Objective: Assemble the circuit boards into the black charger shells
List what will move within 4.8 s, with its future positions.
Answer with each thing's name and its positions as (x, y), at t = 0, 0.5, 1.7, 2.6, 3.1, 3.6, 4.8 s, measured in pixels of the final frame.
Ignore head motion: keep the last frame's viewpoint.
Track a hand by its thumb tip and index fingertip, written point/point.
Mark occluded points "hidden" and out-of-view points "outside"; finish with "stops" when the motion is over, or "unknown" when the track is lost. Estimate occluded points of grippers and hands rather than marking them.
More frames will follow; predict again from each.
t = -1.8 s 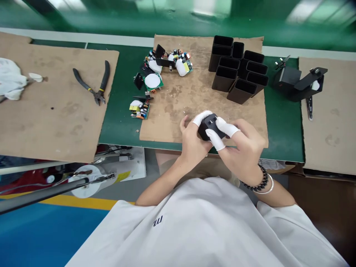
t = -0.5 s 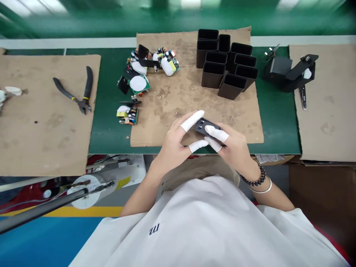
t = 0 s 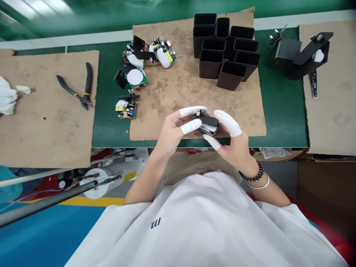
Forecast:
black charger with circuit board and plug cap: (207, 124) (209, 127) (185, 118) outside outside stops
black charger shell: (242, 34) (242, 34) (242, 34) (242, 34) (222, 2) (166, 110) (183, 128)
circuit board with plug cap: (165, 56) (165, 56) (165, 56) (165, 56) (165, 56) (164, 56) (193, 110)
left hand: (205, 120)/(205, 111) (203, 114)/(212, 107) (211, 136)/(205, 96) (197, 128)/(202, 121) (193, 124)/(172, 97) (176, 121)/(157, 99) (187, 128)/(164, 102)
right hand: (207, 135)/(212, 110) (208, 138)/(222, 119) (213, 115)/(191, 124) outside outside/(225, 1) (170, 53)/(160, 47) (198, 114)/(197, 108)

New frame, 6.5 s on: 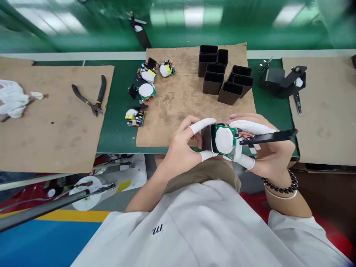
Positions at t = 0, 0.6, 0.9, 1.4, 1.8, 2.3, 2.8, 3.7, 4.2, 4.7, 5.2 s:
black charger shell: (209, 138) (213, 141) (212, 140) (211, 142) (212, 143) (211, 144) (210, 141) (208, 130) (205, 125) (214, 126) (210, 131)
circuit board with plug cap: (226, 141) (226, 144) (225, 143) (224, 144) (224, 147) (221, 147) (215, 143) (212, 128) (203, 121) hidden hidden
left hand: (218, 150)/(217, 122) (225, 157)/(222, 125) (224, 155)/(221, 125) (221, 152)/(222, 125) (222, 154)/(220, 125) (225, 157)/(217, 127) (219, 161)/(213, 129) (215, 137)/(208, 115) (198, 131)/(197, 116) (177, 126)/(172, 116) (213, 142)/(204, 114)
right hand: (223, 155)/(228, 127) (226, 157)/(232, 130) (227, 153)/(230, 129) (226, 155)/(228, 133) (226, 156)/(225, 135) (227, 156)/(224, 134) (216, 155)/(214, 116) (222, 128)/(215, 117) (204, 125)/(201, 118) (214, 126)/(212, 120) (208, 131)/(219, 124)

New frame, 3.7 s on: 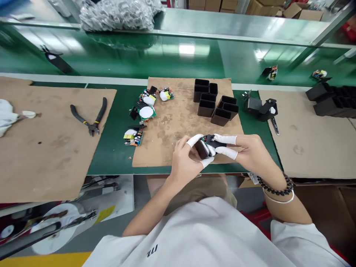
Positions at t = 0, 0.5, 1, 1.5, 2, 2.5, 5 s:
black charger shell: (202, 148) (200, 143) (209, 145) (205, 149) (198, 148) (188, 148) (230, 65)
circuit board with plug cap: (207, 148) (200, 141) hidden hidden hidden hidden hidden
left hand: (210, 155)/(203, 135) (194, 149)/(193, 135) (175, 145)/(170, 135) (209, 161)/(201, 136) (215, 155)/(196, 133) (174, 132)/(187, 135) (197, 149)/(200, 141)
right hand: (216, 148)/(210, 139) (200, 145)/(198, 138) (209, 146)/(207, 140) (204, 151)/(213, 144) (202, 153)/(201, 154) (202, 151)/(206, 153) (264, 111)/(251, 106)

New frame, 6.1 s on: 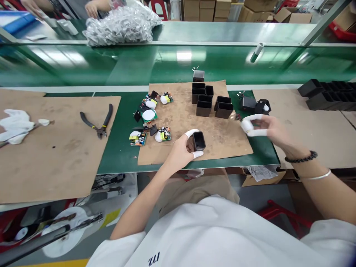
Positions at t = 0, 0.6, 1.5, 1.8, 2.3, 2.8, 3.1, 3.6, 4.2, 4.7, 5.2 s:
black charger shell: (199, 141) (202, 141) (205, 146) (205, 147) (205, 148) (205, 150) (207, 152) (206, 153) (204, 151) (202, 145) (202, 142)
circuit board with plug cap: (245, 125) (238, 138) (216, 143) (216, 143) (215, 145) (216, 150) (220, 151) (216, 152) (214, 145) (207, 142) hidden
left hand: (200, 153)/(197, 129) (210, 150)/(194, 139) (202, 153)/(209, 133) (203, 154)/(210, 135) (203, 156)/(210, 137) (202, 157)/(210, 139) (206, 156)/(211, 140) (213, 166)/(207, 142) (209, 165)/(206, 143) (206, 154)/(201, 137) (200, 152)/(199, 136)
right hand: (248, 130)/(243, 124) (233, 143)/(226, 133) (213, 158)/(217, 138) (214, 159)/(217, 140) (213, 161)/(218, 141) (214, 162)/(217, 143) (217, 160)/(217, 144) (214, 164)/(214, 143) (220, 150)/(222, 131) (209, 148)/(208, 134) (203, 150)/(201, 141)

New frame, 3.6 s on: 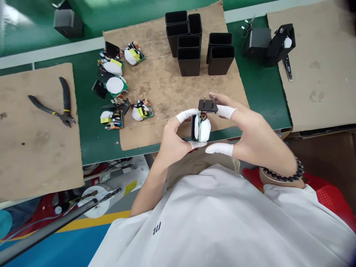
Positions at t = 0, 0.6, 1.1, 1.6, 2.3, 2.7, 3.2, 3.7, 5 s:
black charger shell: (195, 128) (184, 126) (186, 118) (179, 113) (178, 112) (170, 123) hidden (150, 85) outside
circuit board with plug cap: (202, 128) (204, 122) (198, 116) hidden hidden hidden hidden hidden hidden
left hand: (208, 142)/(199, 113) (203, 141)/(196, 114) (200, 127)/(192, 107) (193, 126)/(188, 106) (200, 131)/(183, 104) (212, 128)/(190, 105) (190, 116)/(181, 100) (197, 121)/(173, 101) (128, 135)/(109, 125)
right hand: (207, 141)/(204, 114) (213, 123)/(214, 91) (200, 121)/(198, 101) (194, 124)/(188, 112) (202, 120)/(209, 112) (203, 119)/(200, 123) (205, 98)/(191, 116) (171, 106)/(177, 106) unknown

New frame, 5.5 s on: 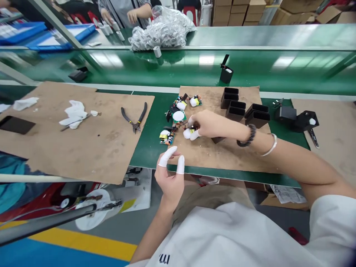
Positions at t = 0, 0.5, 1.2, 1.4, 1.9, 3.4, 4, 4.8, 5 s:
black charger shell: (218, 139) (223, 135) (231, 136) (237, 141) (255, 150) (245, 157) (232, 154) (232, 151) (230, 150)
circuit board with plug cap: (190, 133) (258, 149) (266, 136) (258, 140) (275, 155) (251, 159) (241, 154) (237, 148) (235, 147)
left hand: (181, 157)/(177, 147) (224, 145)/(218, 122) (229, 150)/(233, 124) (236, 154)/(238, 131) (258, 162)/(267, 136) (253, 174)/(248, 145) (238, 166)/(235, 142) (229, 161)/(233, 142) (229, 160)/(232, 141)
right hand: (192, 135)/(190, 132) (269, 154)/(256, 147) (266, 147)/(265, 133) (252, 154)/(259, 135) (269, 168)/(278, 153) (257, 175)/(266, 134) (250, 152)/(248, 144) (242, 154)/(239, 151) (240, 152)/(237, 150)

